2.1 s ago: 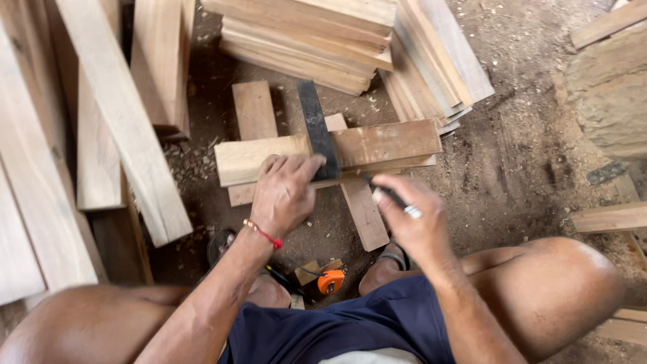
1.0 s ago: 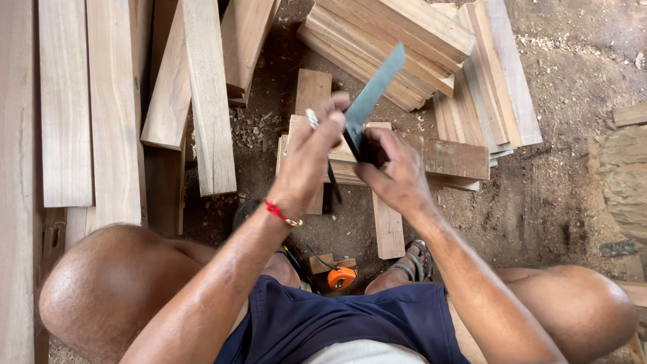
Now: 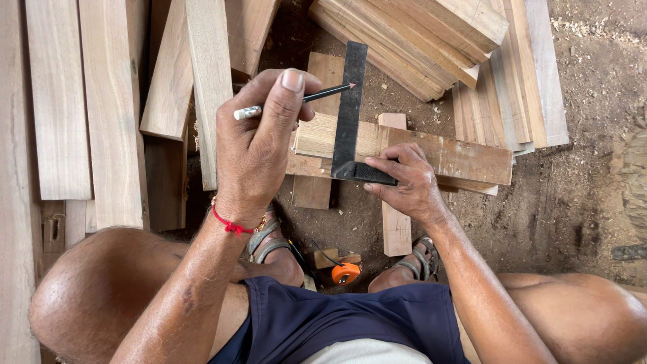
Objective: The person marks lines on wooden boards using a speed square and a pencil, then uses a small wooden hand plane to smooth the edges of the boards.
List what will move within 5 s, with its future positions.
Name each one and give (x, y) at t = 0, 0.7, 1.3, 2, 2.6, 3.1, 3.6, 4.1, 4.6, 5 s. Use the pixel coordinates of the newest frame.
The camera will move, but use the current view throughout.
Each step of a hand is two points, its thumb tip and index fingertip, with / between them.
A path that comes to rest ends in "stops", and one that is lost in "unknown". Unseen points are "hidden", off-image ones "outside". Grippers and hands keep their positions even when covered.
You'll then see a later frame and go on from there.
black metal try square: (348, 123) (345, 124) (344, 123) (346, 120) (343, 125) (308, 50) (206, 28) (280, 56) (306, 65) (439, 105)
black pencil with white end: (298, 100) (315, 121) (318, 124) (324, 139) (304, 179) (295, 111) (234, 100) (286, 100) (306, 121) (427, 149)
pencil-marked wooden board: (402, 149) (402, 149) (402, 149) (402, 149) (402, 149) (404, 144) (381, 85) (410, 129) (399, 147) (374, 146)
left hand: (293, 79)/(315, 88) (330, 116)/(325, 102) (327, 123)/(324, 107) (333, 143)/(331, 117) (317, 188)/(308, 201) (345, 95)/(333, 93) (255, 42)/(252, 53) (329, 100)/(315, 108) (359, 127)/(338, 111) (463, 171)/(439, 152)
right hand: (366, 195)/(366, 161) (366, 192)/(365, 160) (366, 190)/(365, 160) (367, 183)/(367, 157) (360, 188)/(361, 160) (366, 156)/(390, 98) (396, 158)/(428, 115) (418, 131)/(410, 135) (403, 157)/(397, 181) (451, 190)/(447, 148)

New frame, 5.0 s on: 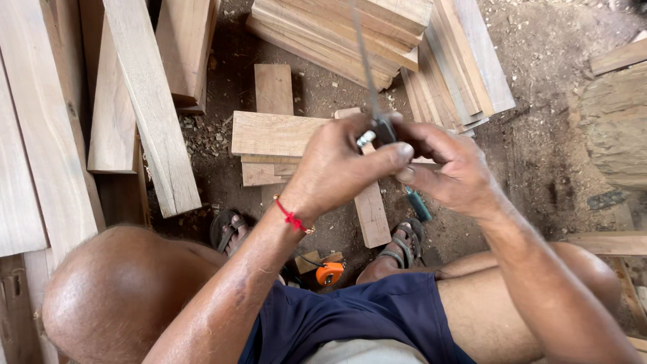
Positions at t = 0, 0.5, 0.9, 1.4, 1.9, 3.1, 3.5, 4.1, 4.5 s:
black metal try square: (372, 96) (384, 137) (374, 130) (373, 129) (372, 129) (372, 127) (372, 130) (342, 127) (340, 127)
black pencil with white end: (370, 140) (328, 156) (349, 117) (353, 125) (352, 131) (355, 170) (322, 162) (302, 127) (310, 143)
left hand: (403, 154)/(385, 140) (326, 102)/(336, 135) (342, 104)/(354, 111) (350, 120)/(356, 117) (354, 132)/(353, 122) (362, 177)/(358, 160) (329, 164)/(335, 157) (323, 131)/(307, 135) (330, 139)/(326, 124)
right hand: (400, 174)/(392, 134) (405, 192)/(409, 168) (402, 189)/(402, 164) (404, 190)/(402, 165) (404, 191)/(401, 166) (403, 188)/(401, 167) (405, 187)/(402, 165) (372, 191)/(373, 165) (371, 194)/(371, 166)

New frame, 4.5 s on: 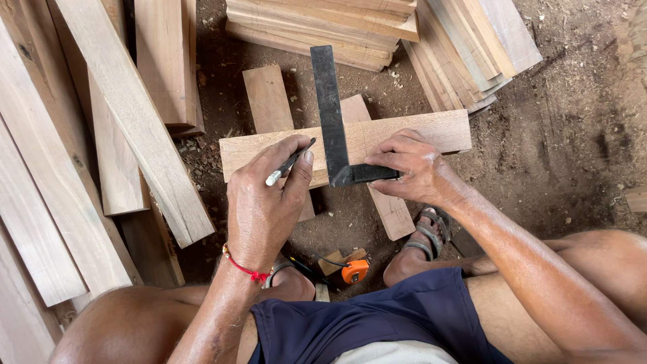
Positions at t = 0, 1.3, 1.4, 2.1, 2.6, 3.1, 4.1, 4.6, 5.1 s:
black metal try square: (332, 125) (333, 127) (332, 127) (333, 126) (360, 135) (396, 127) (427, 112) stops
black pencil with white end: (290, 162) (309, 164) (309, 166) (316, 215) (354, 190) (629, 108) (501, 182) (480, 184) (473, 183)
left hand: (310, 154)/(305, 137) (319, 164)/(314, 139) (318, 164)/(314, 140) (332, 216)/(330, 216) (373, 197)/(384, 175) (369, 196)/(395, 158) (380, 188)/(416, 158) stops
right hand: (377, 189)/(371, 161) (379, 185)/(372, 164) (378, 187)/(372, 165) (375, 184)/(371, 162) (382, 192)/(356, 198) (595, 115)/(565, 142) (468, 173)/(464, 163) (448, 180)/(449, 162) (439, 180)/(445, 159)

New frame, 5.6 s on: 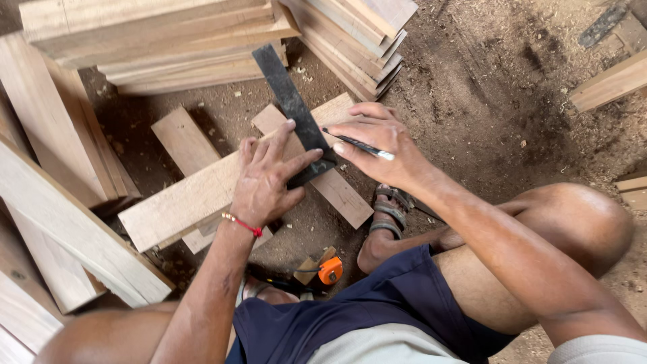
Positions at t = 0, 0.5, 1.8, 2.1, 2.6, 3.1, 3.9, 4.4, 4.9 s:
black metal try square: (299, 113) (292, 132) (18, 329) (49, 354) (23, 359) stops
black pencil with white end: (359, 145) (363, 183) (378, 181) (379, 180) (376, 179) stops
pencil-marked wooden board: (243, 174) (243, 174) (243, 174) (243, 174) (243, 174) (268, 173) (278, 169) (251, 167) (200, 187)
small stack of wooden boards: (214, 224) (214, 224) (214, 224) (214, 224) (214, 224) (267, 206) (275, 194) (266, 187) (231, 195)
left hand: (299, 192)/(318, 155) (289, 180)/(293, 155) (81, 330)/(50, 328) (46, 329)/(8, 330) (171, 167)/(159, 155) (207, 187)/(206, 193) (215, 188)/(223, 200) (247, 249)/(252, 242) (257, 253)/(261, 255)
right hand: (337, 152)/(333, 133) (354, 192)/(348, 184) (371, 190)/(377, 167) (372, 186)/(383, 157) (359, 175)/(377, 161) (312, 184)/(318, 180) (314, 187)/(317, 176) (269, 162)/(267, 155) (224, 167)/(234, 157)

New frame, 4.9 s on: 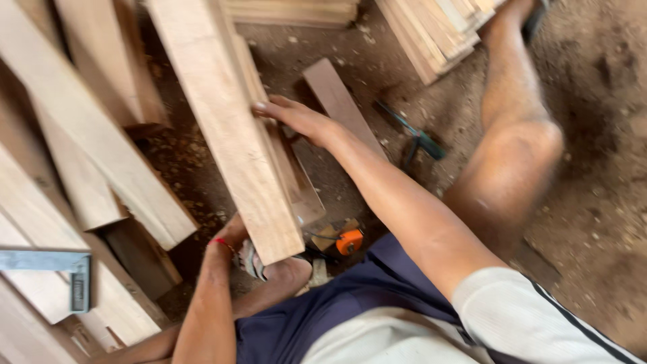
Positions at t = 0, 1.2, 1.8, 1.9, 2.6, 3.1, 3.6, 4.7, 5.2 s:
pencil-marked wooden board: (227, 121) (234, 113) (230, 120) (231, 123) (236, 124) (234, 119) (231, 123) (268, 137) (276, 113)
small stack of wooden boards: (268, 136) (204, 115) stops
small wooden hand plane (marking gauge): (332, 234) (332, 234) (351, 202) (355, 195) (389, 139) (358, 167) (369, 162) outside outside
left hand: (269, 204)/(269, 207) (208, 146)/(203, 132) (275, 148)/(185, 124) (274, 149)/(188, 124) (248, 152)/(200, 127) (214, 139)/(217, 127) (208, 139)/(218, 128) (266, 116)/(206, 61) (271, 112)/(220, 55)
right hand: (258, 106)/(265, 98) (330, 207)/(337, 200) (320, 244)/(314, 235) (326, 239)/(316, 228) (407, 144)/(405, 128) (362, 176)/(352, 146) (378, 151)/(363, 145) outside outside

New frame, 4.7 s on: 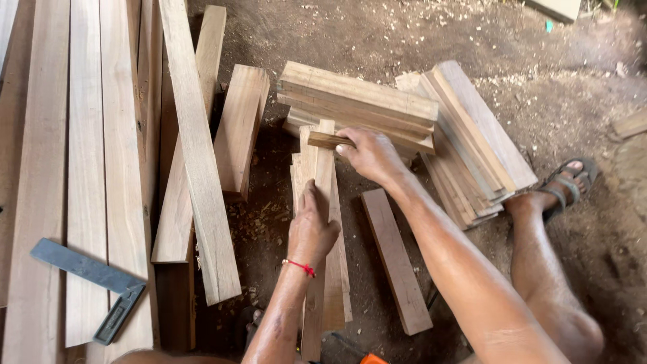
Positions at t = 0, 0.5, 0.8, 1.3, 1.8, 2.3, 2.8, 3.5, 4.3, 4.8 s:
pencil-marked wooden board: (319, 238) (330, 223) (328, 226) (328, 238) (316, 202) (327, 186) (323, 196) (320, 207) (349, 156) (328, 225)
small wooden hand plane (marking gauge): (336, 142) (334, 123) (329, 132) (338, 122) (317, 175) (320, 203) (321, 180) (321, 187) (393, 217) (395, 250)
left hand: (327, 221)/(303, 176) (328, 220)/(311, 176) (330, 222)/(308, 177) (349, 225)/(309, 187) (327, 268)/(299, 224) (338, 272)/(305, 224) (334, 285)/(304, 239) (334, 294)/(301, 247) (311, 262)/(278, 219) (277, 218)/(272, 184)
right hand: (335, 149)/(338, 134) (331, 133)/(343, 120) (327, 137)/(335, 126) (332, 130)/(339, 121) (316, 182)/(331, 177) (317, 211)/(330, 199) (317, 191)/(331, 178) (313, 200)/(331, 186) (365, 238)/(365, 214) (380, 283)/(365, 264)

